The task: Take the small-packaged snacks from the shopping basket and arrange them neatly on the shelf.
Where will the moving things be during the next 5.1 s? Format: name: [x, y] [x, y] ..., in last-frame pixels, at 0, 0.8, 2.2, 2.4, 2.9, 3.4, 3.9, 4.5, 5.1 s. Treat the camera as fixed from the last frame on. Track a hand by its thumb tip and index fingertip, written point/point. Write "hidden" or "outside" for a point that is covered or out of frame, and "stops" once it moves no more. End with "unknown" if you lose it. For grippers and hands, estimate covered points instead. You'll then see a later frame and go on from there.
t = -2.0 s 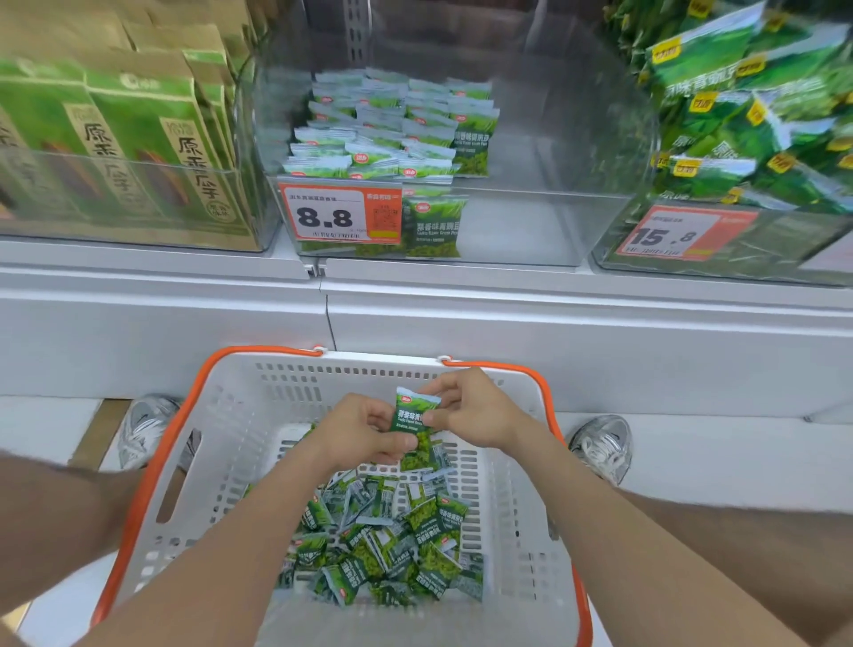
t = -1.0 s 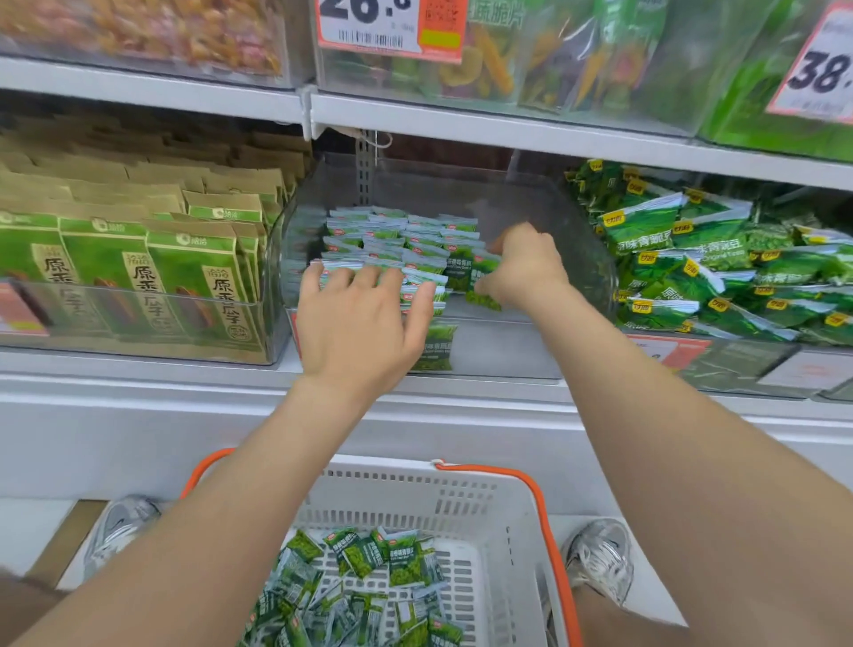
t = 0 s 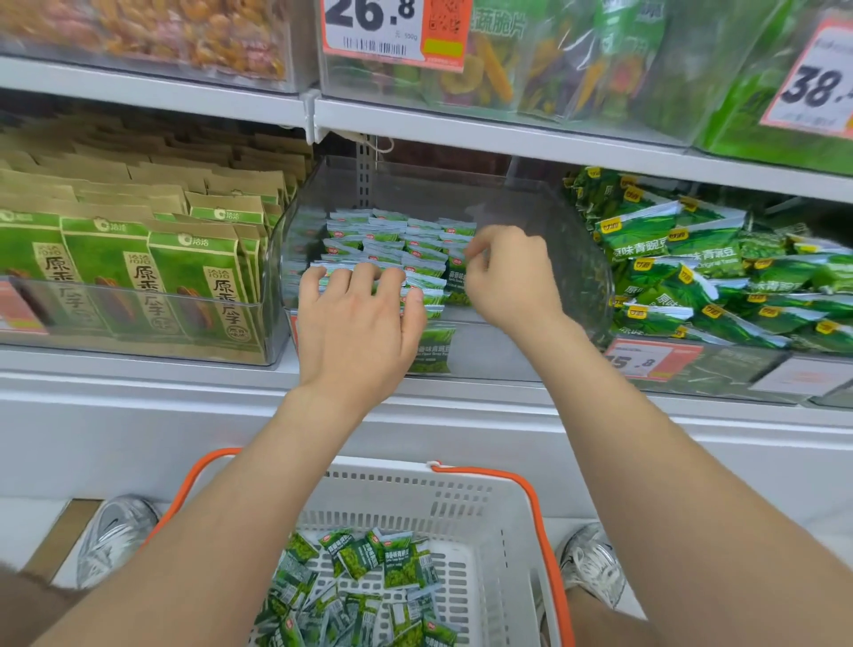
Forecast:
small green pea snack packet: hidden hidden [407, 526] [411, 513] [482, 293] [465, 285] stops
left hand: [407, 288]/[388, 289] [410, 577]/[400, 586] [383, 512]/[396, 526] [387, 496]/[398, 507] [413, 333]/[420, 313] [429, 311]/[405, 318] [430, 310]/[407, 321] [419, 398]/[418, 393] outside
right hand: [487, 260]/[469, 255] [472, 632]/[464, 622] [397, 548]/[394, 530] [400, 530]/[398, 512] [482, 302]/[484, 310] [465, 286]/[490, 262] [462, 290]/[491, 278] [442, 402]/[447, 408] [450, 641]/outside

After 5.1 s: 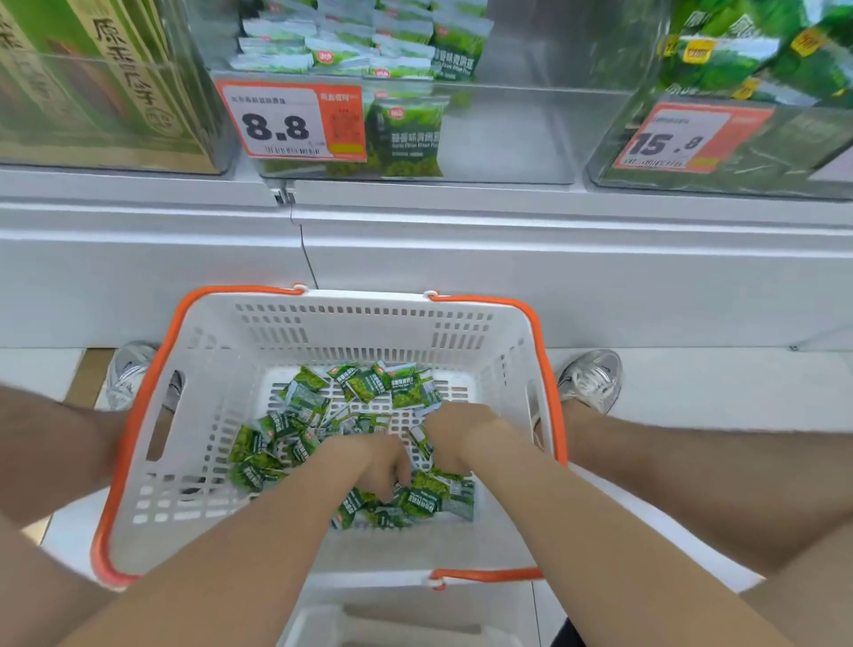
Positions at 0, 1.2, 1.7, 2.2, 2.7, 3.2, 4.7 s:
small green pea snack packet: hidden [427, 334] outside [461, 63] stops
left hand: [391, 496]/[403, 481] [406, 350]/[407, 336] [392, 86]/[399, 48] [397, 114]/[392, 101] [400, 114]/[393, 105] [383, 108]/[397, 81] [406, 427]/[417, 398]
right hand: [451, 441]/[451, 449] [423, 333]/[420, 328] outside [454, 80]/[492, 65] [462, 82]/[488, 69] [479, 79]/[477, 102] [430, 410]/[416, 380]

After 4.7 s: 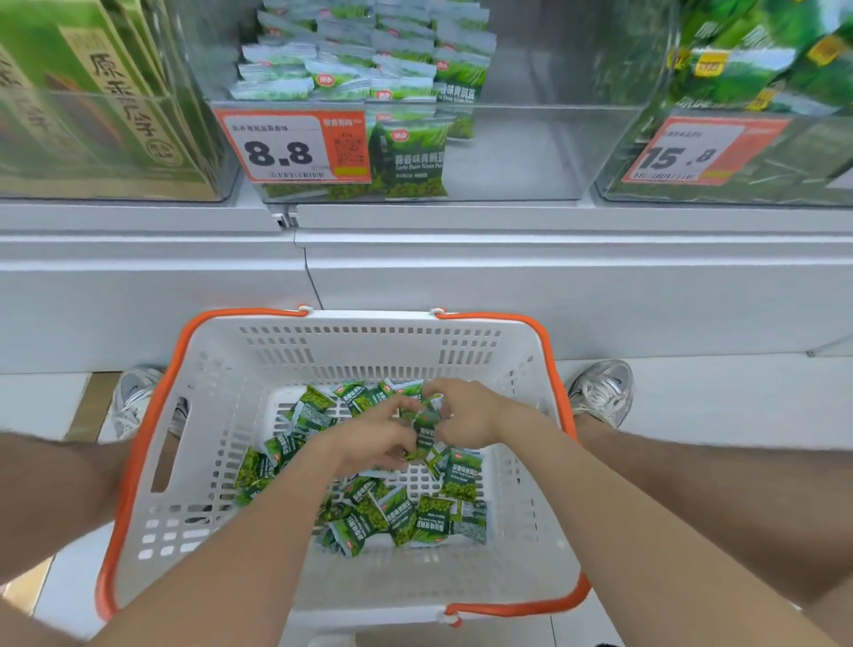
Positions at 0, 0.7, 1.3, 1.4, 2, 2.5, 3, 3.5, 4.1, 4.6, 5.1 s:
small green pea snack packet: [424, 420] [445, 341] [510, 27] [500, 34] [461, 98] [459, 113] stops
small green pea snack packet: hidden hidden hidden hidden hidden hidden hidden hidden [429, 441] [417, 393] [466, 180]
left hand: [415, 448]/[425, 417] [435, 365]/[434, 347] [395, 170]/[384, 83] [388, 194]/[386, 109] [381, 194]/[381, 112] [390, 193]/[383, 101] [423, 375]/[423, 381] [383, 507]/[416, 480] [408, 457]/[412, 442] [412, 361]/[416, 366] [380, 159]/[402, 148]
right hand: [440, 430]/[424, 399] [439, 349]/[435, 334] [498, 26]/outside [491, 35]/outside [454, 105]/[496, 50] [489, 1]/[496, 33] [447, 373]/[457, 382] [455, 447]/[460, 454] [443, 453]/[440, 432] [420, 412]/[436, 407] [442, 192]/[462, 175]

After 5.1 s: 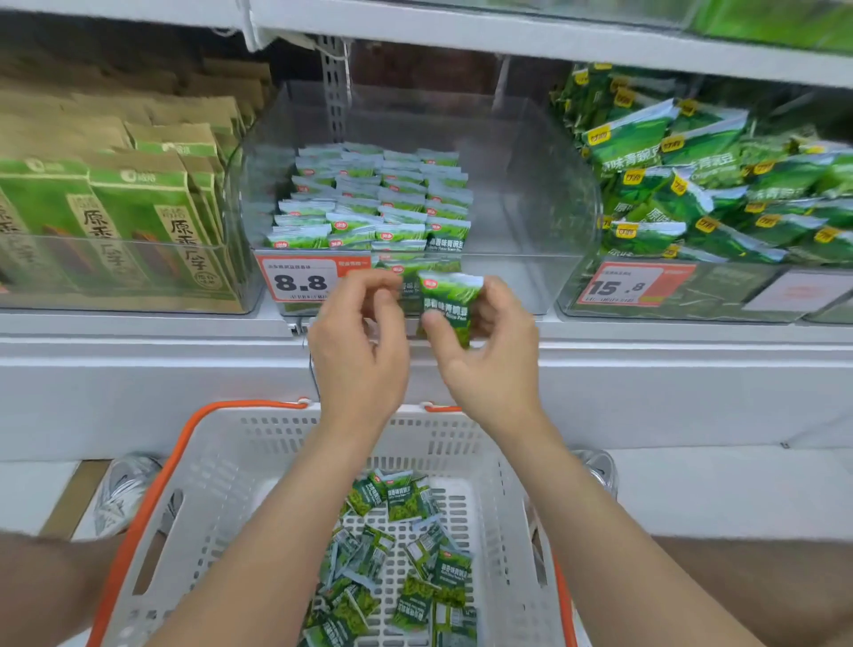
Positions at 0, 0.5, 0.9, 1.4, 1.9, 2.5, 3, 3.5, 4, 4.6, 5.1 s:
small green pea snack packet: [449, 306] [458, 220] [447, 235] [452, 253] stops
small green pea snack packet: hidden hidden hidden hidden hidden hidden hidden hidden [379, 437] [406, 367] [481, 178]
left hand: [381, 292]/[399, 283] [411, 210]/[399, 234] [407, 213]/[389, 239] [410, 210]/[400, 229] [406, 323]/[408, 323] [320, 553]/[354, 530] [314, 559]/[325, 557] [337, 538]/[332, 538] [365, 441]/[382, 442] [376, 365]/[392, 370] [375, 250]/[392, 219]
right hand: [429, 315]/[445, 305] [453, 230]/[471, 211] [436, 250]/[465, 222] [472, 227]/[476, 230] [445, 257]/[451, 252] [420, 522]/[419, 531] [408, 507]/[408, 516] [403, 506]/[399, 515] [386, 440]/[383, 432] [390, 376]/[402, 377] [450, 189]/[474, 192]

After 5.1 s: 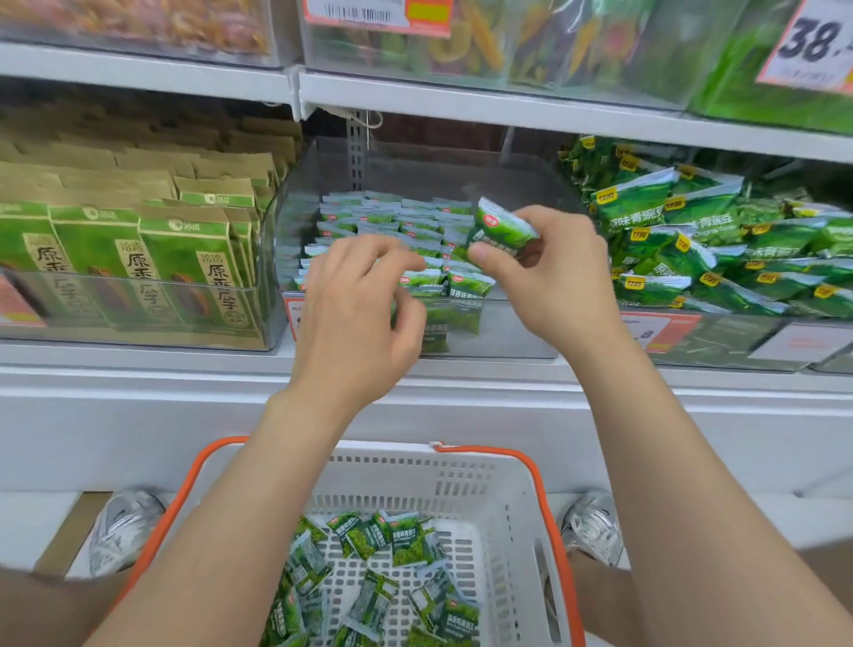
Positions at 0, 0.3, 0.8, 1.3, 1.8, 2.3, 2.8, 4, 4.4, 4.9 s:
small green pea snack packet: [498, 233] [471, 278] [459, 294] [461, 302] [461, 302] [461, 302] [461, 302] hidden hidden hidden
small green pea snack packet: hidden hidden hidden hidden hidden hidden [401, 542] [481, 304] [471, 283] [462, 318]
left hand: [398, 297]/[415, 269] [397, 322]/[411, 301] [392, 328]/[409, 303] [396, 328]/[414, 301] [405, 435]/[407, 434] [339, 618]/[406, 597] [401, 550]/[407, 531] [397, 298]/[404, 288] [418, 321]/[427, 301] [416, 319]/[426, 308]
right hand: [470, 244]/[492, 246] [461, 289]/[488, 279] [453, 314]/[481, 278] [499, 276]/[501, 276] [446, 403]/[440, 397] [433, 547]/[430, 556] [430, 541]/[414, 528] [487, 308]/[493, 289] [483, 276]/[465, 258] [481, 283]/[474, 285]

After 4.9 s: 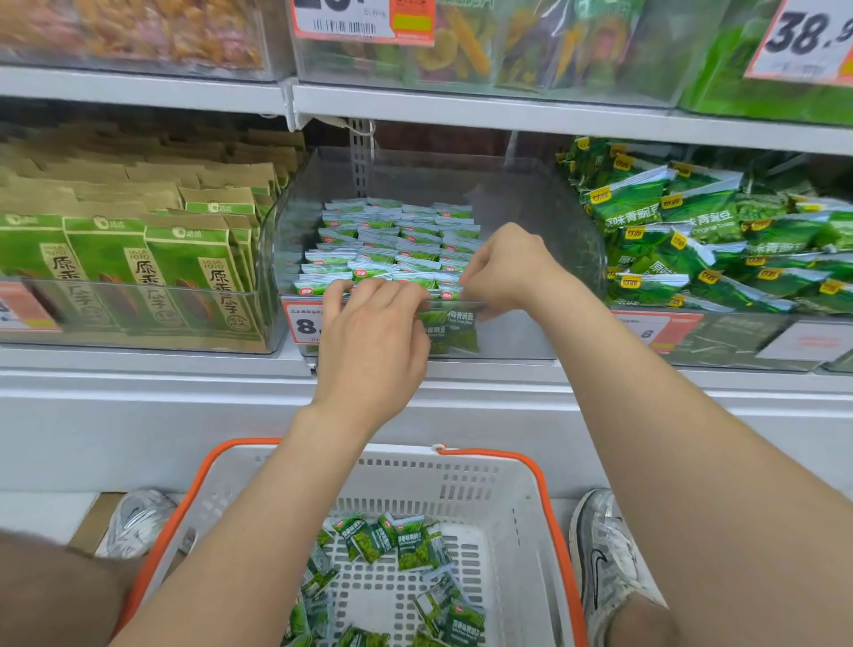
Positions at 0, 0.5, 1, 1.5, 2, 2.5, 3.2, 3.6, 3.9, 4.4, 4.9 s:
small green pea snack packet: hidden hidden hidden hidden [403, 498] [418, 444] [492, 246] [471, 317] [471, 320] stops
left hand: [412, 320]/[421, 310] [403, 367]/[410, 375] outside/[373, 622] outside/[350, 637] [418, 483]/[398, 475] [416, 387]/[414, 429] [402, 312]/[416, 290] [410, 323]/[423, 309] [409, 323]/[413, 324] [424, 323]/[414, 321] [410, 318]/[420, 290]
right hand: [478, 285]/[472, 287] [438, 381]/[439, 385] [453, 568]/[451, 577] [436, 570]/[429, 575] [397, 509]/[407, 490] [414, 458]/[433, 454] [482, 260]/[493, 225] [499, 285]/[512, 305] [474, 289]/[494, 294] [466, 321]/[471, 307] [450, 284]/[479, 288]

